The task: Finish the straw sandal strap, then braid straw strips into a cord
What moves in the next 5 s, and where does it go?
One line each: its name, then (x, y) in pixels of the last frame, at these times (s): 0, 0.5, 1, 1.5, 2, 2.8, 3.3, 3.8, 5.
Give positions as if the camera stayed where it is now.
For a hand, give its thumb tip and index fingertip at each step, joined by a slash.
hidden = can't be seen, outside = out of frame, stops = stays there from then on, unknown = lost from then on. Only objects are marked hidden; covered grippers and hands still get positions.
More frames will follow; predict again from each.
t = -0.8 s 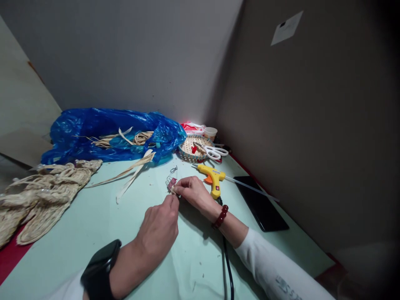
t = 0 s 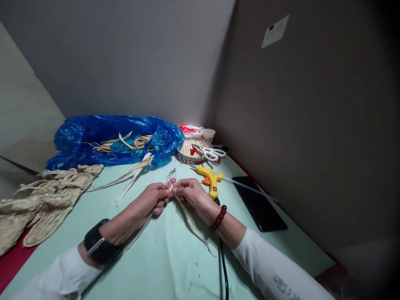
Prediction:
braided straw strips: (172, 192) (174, 195) (172, 195) (167, 199) (172, 196) (170, 196) (172, 197) (173, 195) (163, 203)
left hand: (176, 187)/(174, 196) (174, 186)/(172, 196) (174, 190)/(173, 196) (175, 190)/(172, 199) (175, 192)/(173, 198) (170, 192)/(167, 204) (171, 219)/(182, 212) (176, 189)/(174, 201) (172, 190)/(172, 197)
right hand: (172, 187)/(173, 194) (184, 193)/(179, 200) (177, 203)/(174, 203) (172, 198)/(174, 202) (182, 195)/(178, 199) (174, 196)/(173, 200) (176, 195)/(173, 200) (176, 193)/(171, 197) (177, 190)/(177, 196)

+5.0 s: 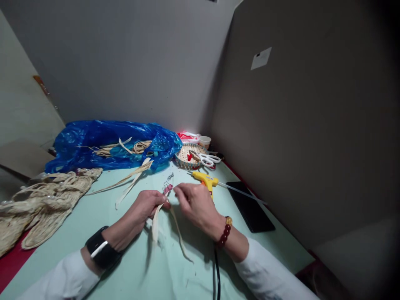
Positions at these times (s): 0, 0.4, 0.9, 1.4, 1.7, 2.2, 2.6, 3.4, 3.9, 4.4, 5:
braided straw strips: (161, 206) (155, 203) (158, 203) (160, 209) (161, 208) (163, 202) (164, 199) (167, 201) (171, 197) (169, 202) (167, 199)
left hand: (170, 194)/(170, 200) (167, 193)/(166, 195) (171, 193)/(168, 193) (172, 197)/(171, 196) (172, 198)/(172, 196) (170, 194)/(168, 204) (167, 199)/(164, 204) (166, 233)/(177, 231) (173, 193)/(167, 204) (171, 200)/(164, 210) (172, 197)/(170, 206)
right hand: (175, 193)/(175, 200) (146, 258)/(154, 218) unknown

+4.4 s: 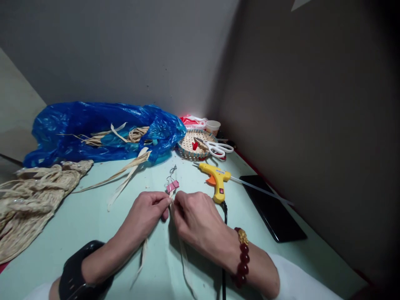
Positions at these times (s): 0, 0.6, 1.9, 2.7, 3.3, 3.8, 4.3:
left hand: (173, 201)/(165, 214) (175, 199)/(173, 210) (175, 233)/(181, 236) (174, 200)/(169, 213) (174, 201)/(173, 211) (174, 206)/(171, 206) (173, 207)/(171, 207)
right hand: (177, 208)/(177, 215) (177, 192)/(177, 196) (174, 201)/(174, 210) (176, 203)/(179, 215) (164, 241)/(161, 236) (171, 202)/(168, 208) (173, 205)/(176, 212)

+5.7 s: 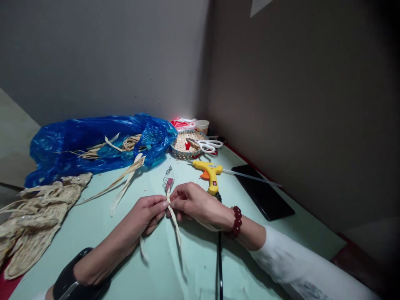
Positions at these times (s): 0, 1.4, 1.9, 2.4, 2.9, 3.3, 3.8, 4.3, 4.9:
braided straw strips: (169, 204) (165, 207) (166, 209) (166, 213) (171, 209) (170, 209) (169, 207) (170, 208) (164, 206)
left hand: (174, 201)/(173, 212) (170, 207)/(167, 221) (159, 213)/(161, 231) (163, 242)/(182, 233) (175, 203)/(177, 211) (174, 209)/(171, 217) (174, 206)/(173, 219) (175, 209)/(172, 220) (171, 205)/(167, 217)
right hand: (173, 206)/(173, 211) (168, 205)/(174, 213) (172, 208)/(173, 219) (162, 210)/(167, 217) (169, 209)/(171, 212) (176, 214)/(180, 223) (169, 243)/(172, 254) (179, 192)/(177, 192) (171, 183)/(174, 187)

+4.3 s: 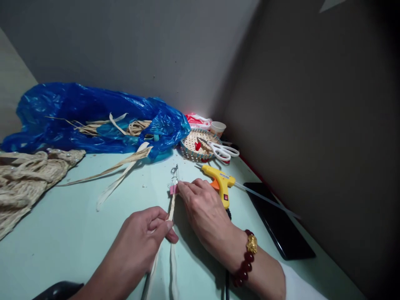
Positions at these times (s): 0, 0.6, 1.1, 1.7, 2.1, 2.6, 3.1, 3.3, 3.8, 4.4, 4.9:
braided straw strips: (171, 217) (164, 214) (165, 216) (168, 213) (168, 217) (166, 219) (165, 222) (165, 223) (168, 220) (172, 225) (174, 223)
left hand: (177, 220)/(171, 233) (174, 215)/(165, 228) (171, 218)/(165, 234) (179, 217)/(175, 233) (174, 217)/(171, 235) (172, 223)/(166, 212) (169, 227)/(163, 232) (168, 225)/(161, 241) (166, 258)/(172, 261) (177, 226)/(167, 236) (179, 226)/(174, 253)
right hand: (183, 197)/(179, 196) (175, 185)/(177, 190) (183, 199)/(179, 208) (167, 203)/(169, 208) (170, 201)/(170, 208) (168, 228)/(168, 240) (170, 224)/(175, 241) (170, 223)/(175, 235) (173, 229)/(168, 234) (170, 231)/(173, 235) (180, 234)/(179, 249)

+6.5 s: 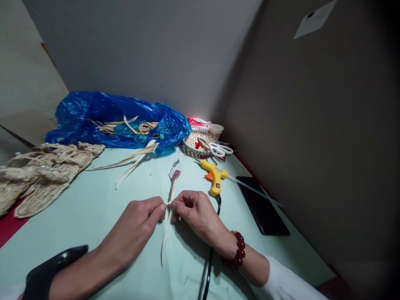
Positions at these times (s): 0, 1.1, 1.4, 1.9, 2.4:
left hand: (169, 204)/(161, 224) (176, 203)/(173, 210) (172, 207)/(160, 214) (172, 204)/(165, 215) (172, 207)/(163, 218)
right hand: (175, 204)/(173, 215) (175, 209)/(173, 208) (179, 210)/(180, 220) (174, 233)/(168, 237) (176, 214)/(173, 221)

